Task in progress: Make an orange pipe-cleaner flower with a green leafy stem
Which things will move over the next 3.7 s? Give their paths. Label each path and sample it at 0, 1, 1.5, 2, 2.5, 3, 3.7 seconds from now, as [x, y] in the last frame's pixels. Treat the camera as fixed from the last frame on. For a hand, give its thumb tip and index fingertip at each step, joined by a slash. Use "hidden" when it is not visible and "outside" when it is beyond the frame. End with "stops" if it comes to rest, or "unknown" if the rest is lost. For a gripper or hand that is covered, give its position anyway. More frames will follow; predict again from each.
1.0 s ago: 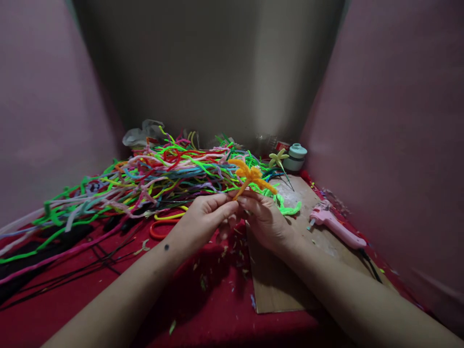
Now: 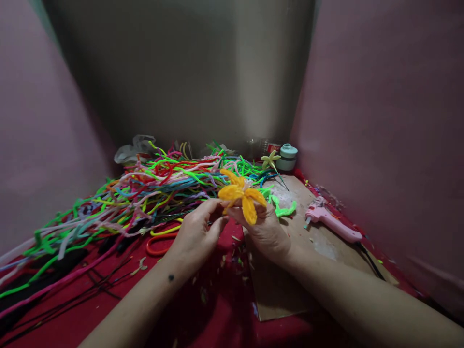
orange pipe-cleaner flower: [241, 194] [233, 203] [232, 198] [227, 199] [234, 196] [231, 198] [245, 184]
left hand: [224, 217]/[228, 215] [215, 200]/[216, 220] [243, 228]/[243, 224] [245, 226]/[245, 216] [251, 242]/[250, 233] [248, 231]/[248, 233] [234, 215]/[228, 212]
right hand: [230, 210]/[231, 207] [231, 212]/[234, 207] [230, 211]/[239, 205] [228, 218]/[226, 216] [229, 209]/[235, 204] [230, 215]/[234, 214] [236, 201]/[236, 200]

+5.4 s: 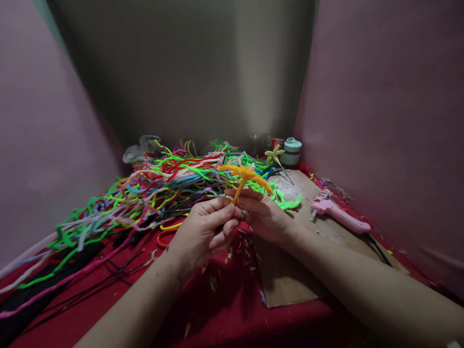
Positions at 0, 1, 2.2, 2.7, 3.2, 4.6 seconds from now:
left hand: [238, 205]/[239, 217] [231, 207]/[235, 204] [234, 209]/[236, 208] [230, 206]/[234, 210] [237, 203]/[234, 215] [239, 206]/[238, 213]

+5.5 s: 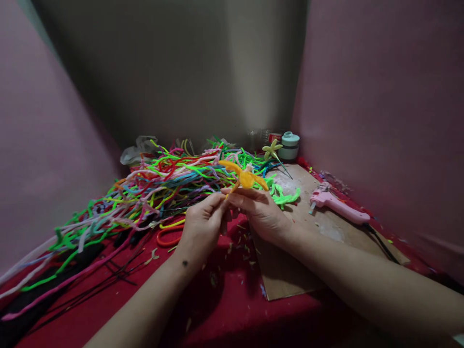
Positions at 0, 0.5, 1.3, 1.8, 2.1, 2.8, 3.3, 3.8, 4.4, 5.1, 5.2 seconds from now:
left hand: [230, 202]/[231, 215] [231, 201]/[232, 209] [227, 203]/[231, 209] [233, 200]/[228, 210] [231, 201]/[231, 209] [236, 206]/[235, 213] [225, 209]/[234, 201] [232, 201]/[234, 204] [232, 201]/[232, 204] stops
right hand: [232, 198]/[226, 195] [233, 197]/[225, 194] [231, 197]/[225, 194] [232, 198]/[225, 191] [231, 197]/[224, 191] [233, 197]/[229, 196] [232, 195]/[229, 195] [231, 196]/[223, 191] [232, 196]/[223, 194] [231, 195]/[233, 203] [231, 194]/[231, 203]

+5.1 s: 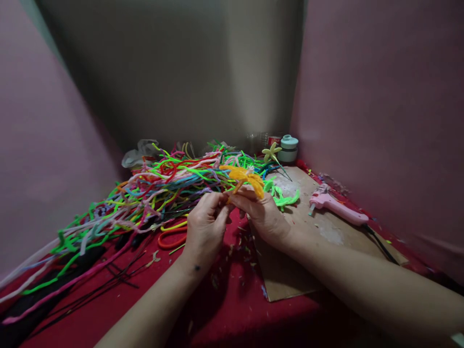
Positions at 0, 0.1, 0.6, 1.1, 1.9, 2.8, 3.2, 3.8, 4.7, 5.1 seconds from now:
right hand: [232, 197]/[233, 204] [232, 196]/[232, 204] [229, 200]/[220, 195] [232, 200]/[220, 194] [228, 202]/[219, 197] [231, 201]/[222, 199] [233, 198]/[235, 203] [232, 199]/[231, 198] [232, 200]/[223, 200] [233, 201]/[225, 203]

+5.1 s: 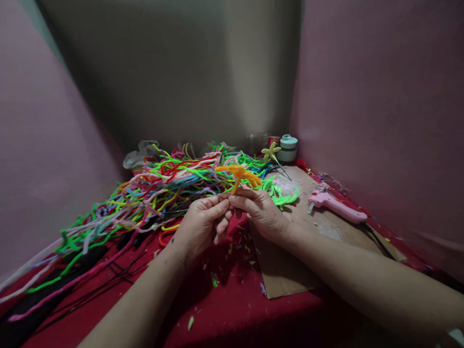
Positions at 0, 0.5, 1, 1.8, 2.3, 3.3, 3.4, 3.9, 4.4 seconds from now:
orange pipe-cleaner flower: [239, 176] [239, 178] [230, 187] [251, 180] [264, 185] [253, 193] stops
left hand: [232, 202]/[231, 211] [234, 208]/[233, 214] [230, 215]/[229, 219] [206, 191]/[208, 197] [211, 199]/[212, 204] [199, 174]/[196, 168] [198, 178]/[198, 173] [194, 189]/[198, 180] [194, 193]/[199, 182]
right hand: [232, 200]/[225, 202] [230, 198]/[226, 207] [224, 209]/[228, 217] [245, 199]/[243, 208] [259, 197]/[269, 212] [229, 143]/[222, 145] [221, 140]/[213, 141] [207, 166]/[202, 166] [193, 172]/[192, 170]

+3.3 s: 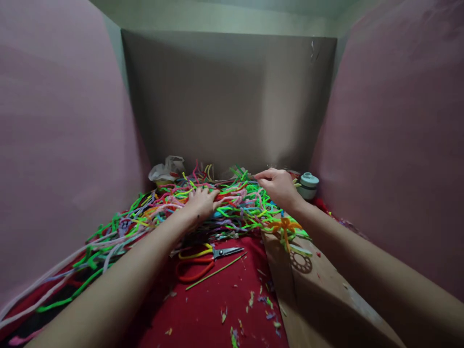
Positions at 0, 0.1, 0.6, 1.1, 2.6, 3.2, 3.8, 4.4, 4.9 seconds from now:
dark green pipe cleaner: hidden hidden hidden [209, 197] [226, 165] [198, 201] [210, 187] [234, 121] [261, 206]
dark green pipe cleaner: hidden hidden hidden hidden hidden hidden [202, 178] [220, 135] [247, 213]
left hand: [223, 200]/[219, 192] [221, 204]/[220, 197] [217, 215]/[220, 205] [215, 219]/[220, 207] [219, 217]/[221, 208] [221, 219]/[221, 207] [222, 218]/[231, 207] [222, 220]/[231, 209] [232, 190]/[240, 194]
right hand: [261, 179]/[253, 178] [253, 174]/[244, 173] [230, 192]/[225, 191] [216, 196]/[214, 193] [214, 145]/[210, 147] [198, 201]/[197, 203] [202, 179]/[203, 180] [235, 62]/[231, 79] [256, 165]/[261, 166]

